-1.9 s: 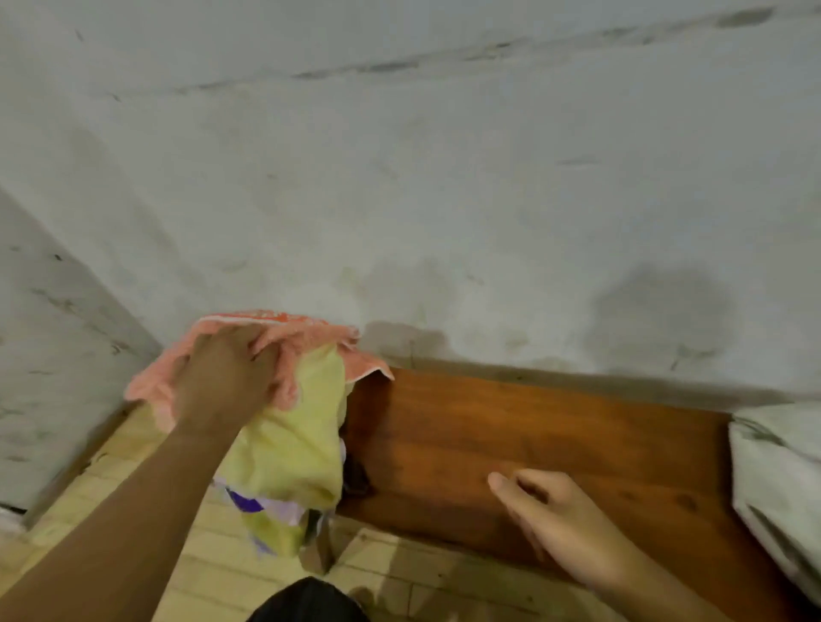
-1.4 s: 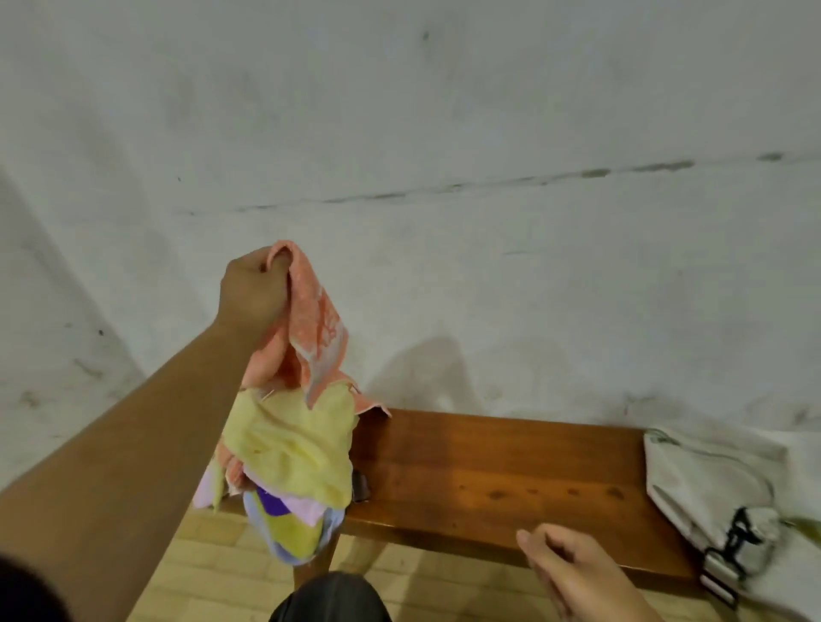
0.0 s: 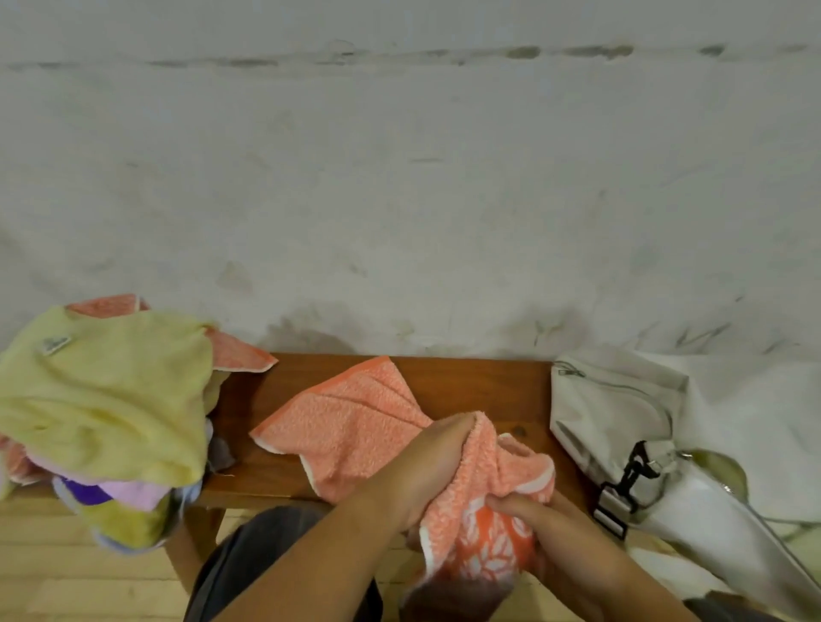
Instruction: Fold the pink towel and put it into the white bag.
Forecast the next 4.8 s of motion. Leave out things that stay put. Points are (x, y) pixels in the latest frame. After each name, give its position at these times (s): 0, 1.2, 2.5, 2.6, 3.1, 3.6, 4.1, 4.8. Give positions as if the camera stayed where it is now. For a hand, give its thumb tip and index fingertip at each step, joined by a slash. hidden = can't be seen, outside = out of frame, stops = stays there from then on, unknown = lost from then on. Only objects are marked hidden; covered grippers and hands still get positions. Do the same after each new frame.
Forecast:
pink towel with leaf-pattern border: (417, 468) (440, 453) (433, 502) (438, 504) (449, 425) (447, 486) (437, 434) (429, 458)
left hand: (477, 417)/(503, 443) (398, 420)/(442, 464) (427, 508)/(412, 480) (428, 496)/(416, 476) (406, 395)/(399, 352) (425, 451)/(415, 484) (437, 449)/(435, 420) (351, 481)/(329, 468)
right hand: (485, 503)/(487, 456) (477, 489)/(463, 454) (470, 491)/(441, 521) (498, 468)/(449, 514) (497, 465)/(499, 433) (479, 500)/(468, 520) (445, 449)/(430, 435) (504, 472)/(491, 488)

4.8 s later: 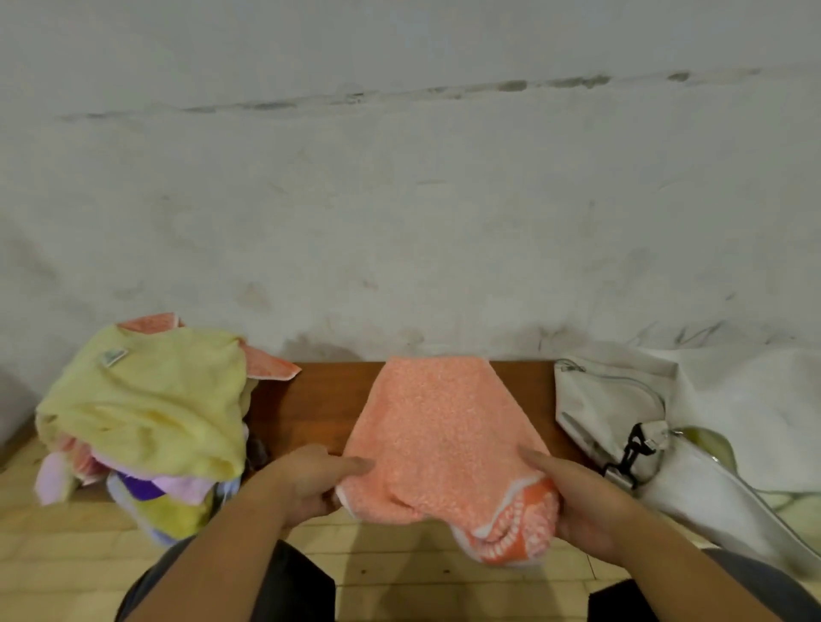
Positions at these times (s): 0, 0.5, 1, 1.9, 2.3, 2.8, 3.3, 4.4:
pink towel with leaf-pattern border: (446, 446) (440, 441) (445, 472) (447, 481) (427, 475) (425, 470) (413, 436) (425, 448)
left hand: (378, 469)/(356, 462) (308, 411)/(327, 415) (357, 463)/(363, 477) (354, 455)/(360, 468) (328, 456)/(319, 487) (330, 509)/(341, 503) (266, 486)/(301, 461) (319, 433)/(337, 443)
right hand: (515, 454)/(504, 471) (543, 446)/(539, 446) (514, 497)/(506, 505) (534, 478)/(529, 495) (512, 493)/(506, 509) (536, 472)/(526, 470) (532, 492)/(512, 442) (522, 456)/(518, 495)

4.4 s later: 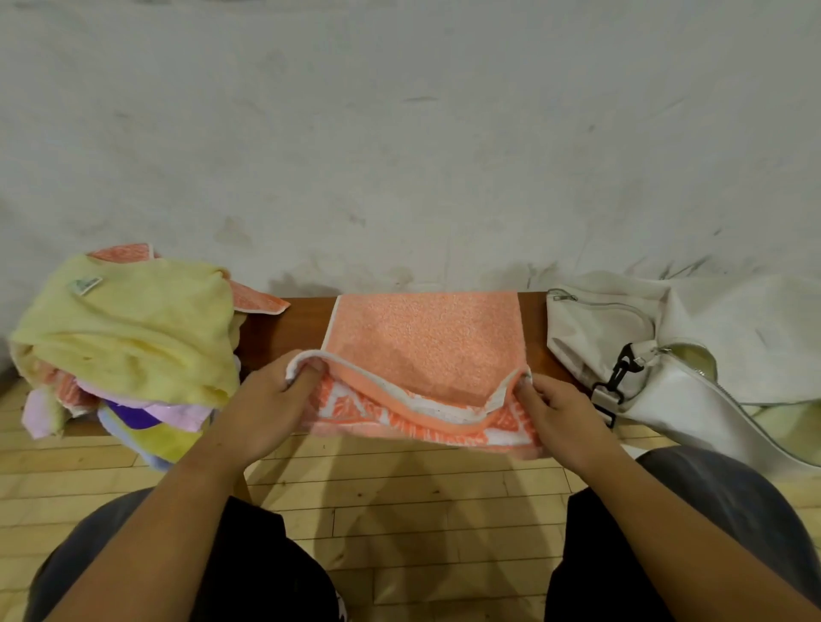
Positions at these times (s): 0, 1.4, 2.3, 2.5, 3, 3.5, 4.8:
pink towel with leaf-pattern border: (423, 369) (430, 381) (441, 357) (440, 355) (440, 368) stops
left hand: (316, 356)/(335, 366) (356, 317)/(362, 342) (363, 325)/(366, 337) (354, 290)/(362, 290) (358, 329)/(359, 329) (346, 303)/(352, 311) (336, 291)/(330, 286)
right hand: (518, 374)/(514, 412) (545, 295)/(538, 342) (526, 303)/(519, 324) (530, 276)/(515, 292) (515, 312)/(507, 327) (510, 284)/(501, 287) (512, 284)/(504, 283)

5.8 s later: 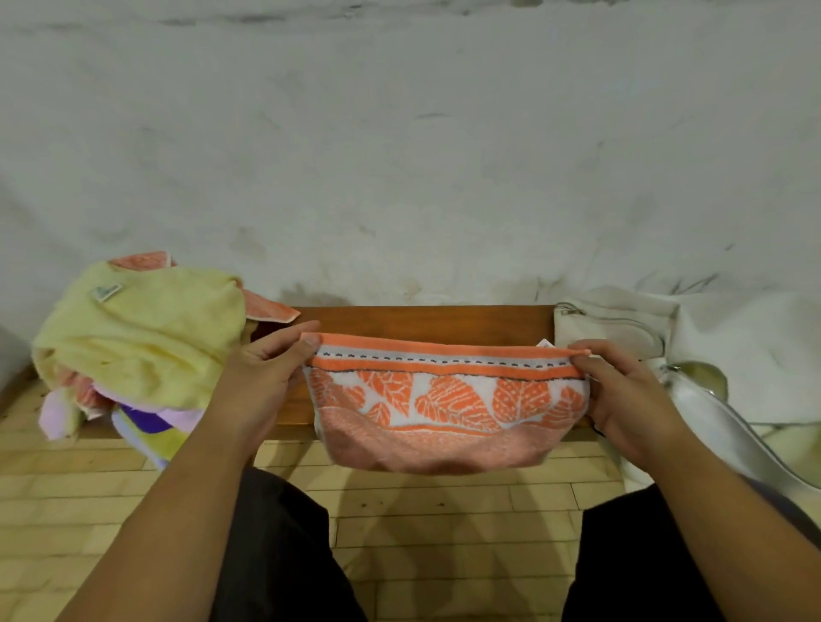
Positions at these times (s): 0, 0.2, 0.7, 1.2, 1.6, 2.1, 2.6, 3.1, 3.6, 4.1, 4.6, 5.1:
pink towel with leaf-pattern border: (446, 405) (441, 422) (436, 427) (431, 422) (427, 419) (426, 426) (428, 427) (406, 151) (424, 373) (423, 366) (441, 406) (446, 387)
left hand: (317, 334)/(321, 323) (298, 346)/(312, 342) (303, 350)/(315, 343) (301, 348)/(307, 340) (297, 346)/(302, 343) (299, 351)/(303, 346) (310, 351)/(309, 344) (154, 16)/(152, 6) (308, 426)/(313, 411) (306, 387)/(300, 394) (318, 391)/(313, 396) (349, 328)/(343, 331)
right hand: (577, 354)/(565, 354) (577, 369)/(570, 375) (573, 364)/(554, 369) (567, 370)/(554, 364) (568, 363)/(559, 363) (562, 391)/(555, 381) (559, 377)/(554, 370) (632, 57)/(629, 38) (552, 403)/(547, 400) (553, 388)/(544, 392) (554, 387)/(548, 395) (542, 325)/(536, 333)

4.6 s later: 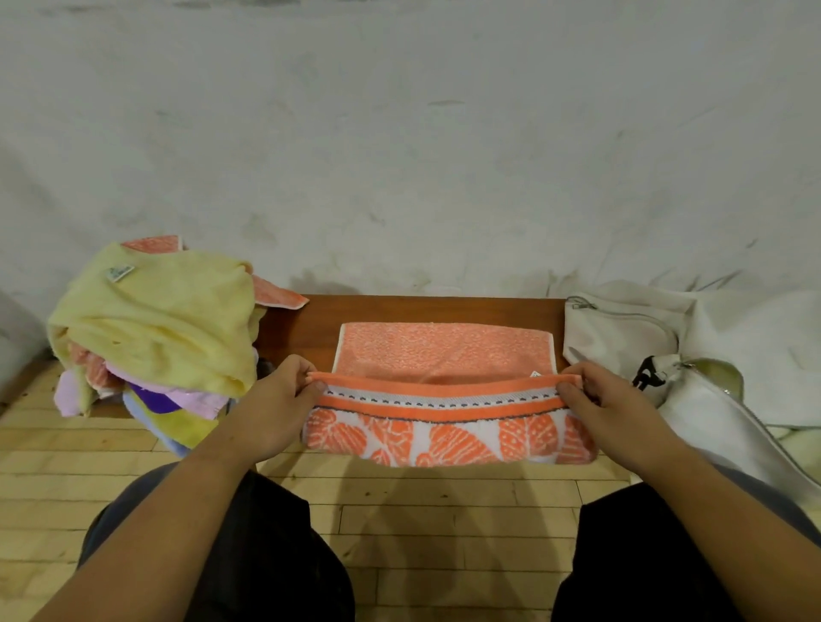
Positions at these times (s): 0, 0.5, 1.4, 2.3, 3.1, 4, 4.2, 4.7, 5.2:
pink towel with leaf-pattern border: (446, 395) (452, 377) (463, 386) (463, 382) (449, 380) (441, 375) stops
left hand: (323, 376)/(319, 381) (357, 315)/(351, 318) (447, 339)/(443, 338) (418, 324)/(413, 324) (357, 315)/(366, 304) (418, 341)/(402, 310) (417, 341)/(401, 308) (488, 406)/(485, 361) (455, 410)/(445, 367)
right hand: (561, 381)/(555, 388) (552, 318)/(546, 325) (516, 337)/(521, 338) (531, 331)/(529, 330) (522, 333)/(527, 326) (463, 359)/(490, 319) (477, 356)/(501, 322) (545, 390)/(578, 389) (536, 403)/(537, 410)

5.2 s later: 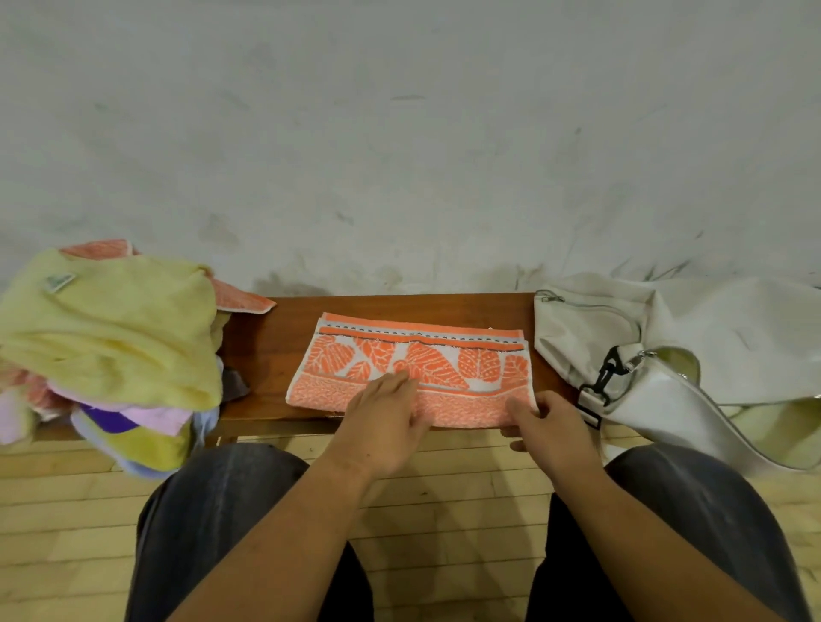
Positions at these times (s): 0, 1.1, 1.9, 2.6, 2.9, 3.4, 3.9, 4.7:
pink towel with leaf-pattern border: (413, 372) (426, 362) (410, 362) (437, 373) (482, 374) (629, 395) (815, 451) (775, 479)
left hand: (432, 410)/(420, 368) (377, 348)/(373, 348) (367, 367)/(370, 335) (392, 372)/(388, 339) (450, 351)/(420, 345) (578, 366)/(553, 325) (787, 413)/(721, 315) (695, 364)/(707, 352)
right hand: (510, 398)/(512, 405) (392, 404)/(385, 387) (418, 383)/(419, 351) (450, 369)/(458, 364) (492, 373)/(492, 353) (663, 402)/(646, 379) (800, 403)/(767, 415) (758, 418)/(740, 421)

